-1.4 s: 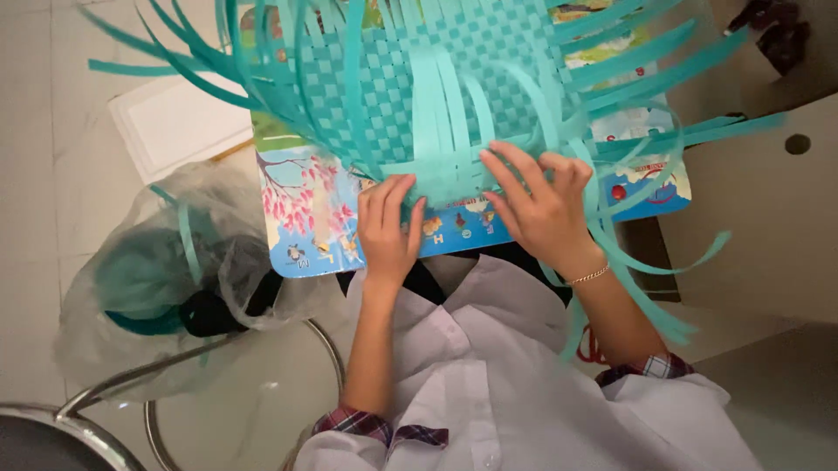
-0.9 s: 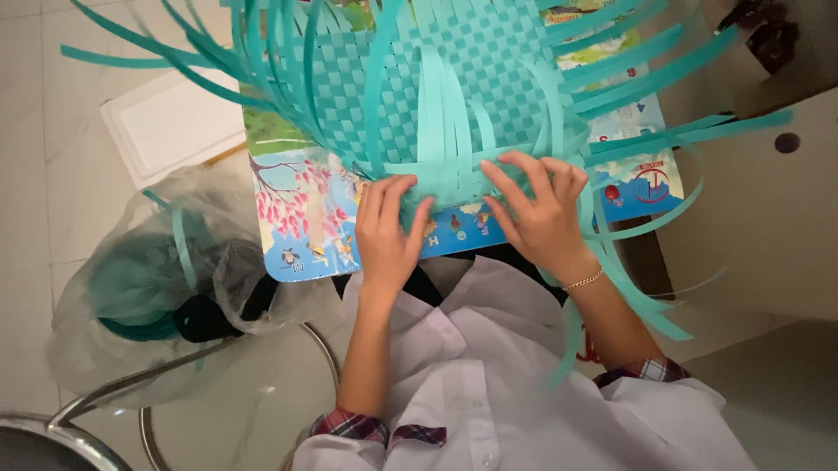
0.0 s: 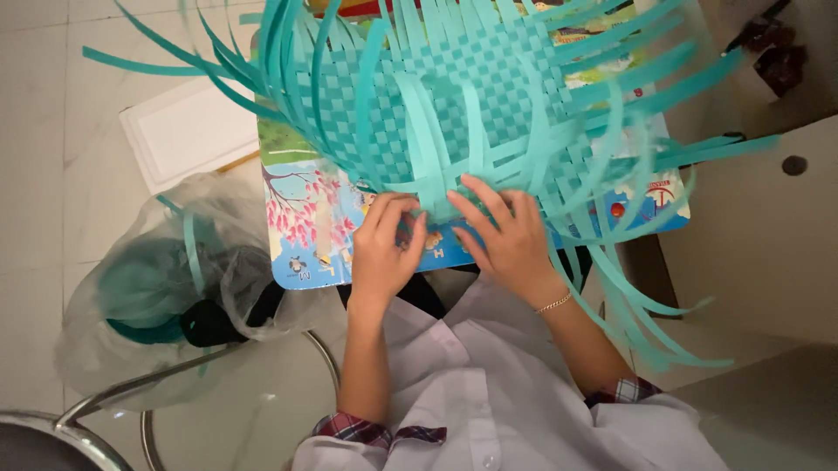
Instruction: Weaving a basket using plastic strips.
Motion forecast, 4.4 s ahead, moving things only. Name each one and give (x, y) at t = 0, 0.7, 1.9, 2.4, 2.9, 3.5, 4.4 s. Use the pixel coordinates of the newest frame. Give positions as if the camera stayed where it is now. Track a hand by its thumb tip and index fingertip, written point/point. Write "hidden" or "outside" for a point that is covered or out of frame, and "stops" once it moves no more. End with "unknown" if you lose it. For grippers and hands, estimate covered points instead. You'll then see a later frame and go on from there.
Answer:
partly woven teal plastic basket: (443, 110) (444, 117) (423, 118) stops
left hand: (424, 213)/(420, 211) (428, 227)/(420, 226) (326, 262)/(341, 243) (492, 230)/(490, 196) (383, 256)/(365, 275) (382, 248)/(386, 245) (394, 217)/(393, 222)
right hand: (457, 225)/(448, 189) (454, 212)/(464, 172) (448, 206)/(450, 184) (444, 216)/(455, 185) (442, 201)/(445, 202) (444, 196)/(446, 204) (463, 194)/(464, 174)

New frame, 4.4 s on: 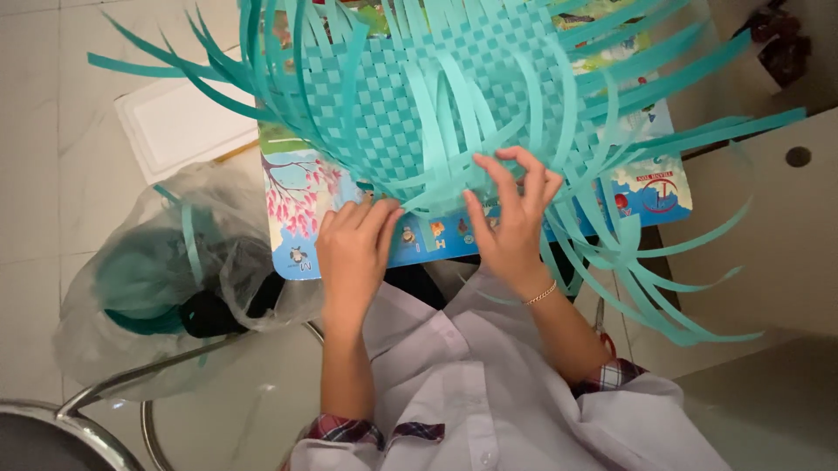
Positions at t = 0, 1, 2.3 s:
left hand: (400, 208)/(399, 214) (422, 197)/(413, 203) (406, 219)/(399, 213)
right hand: (470, 185)/(472, 164) (511, 174)/(513, 144) (546, 165)/(546, 171)

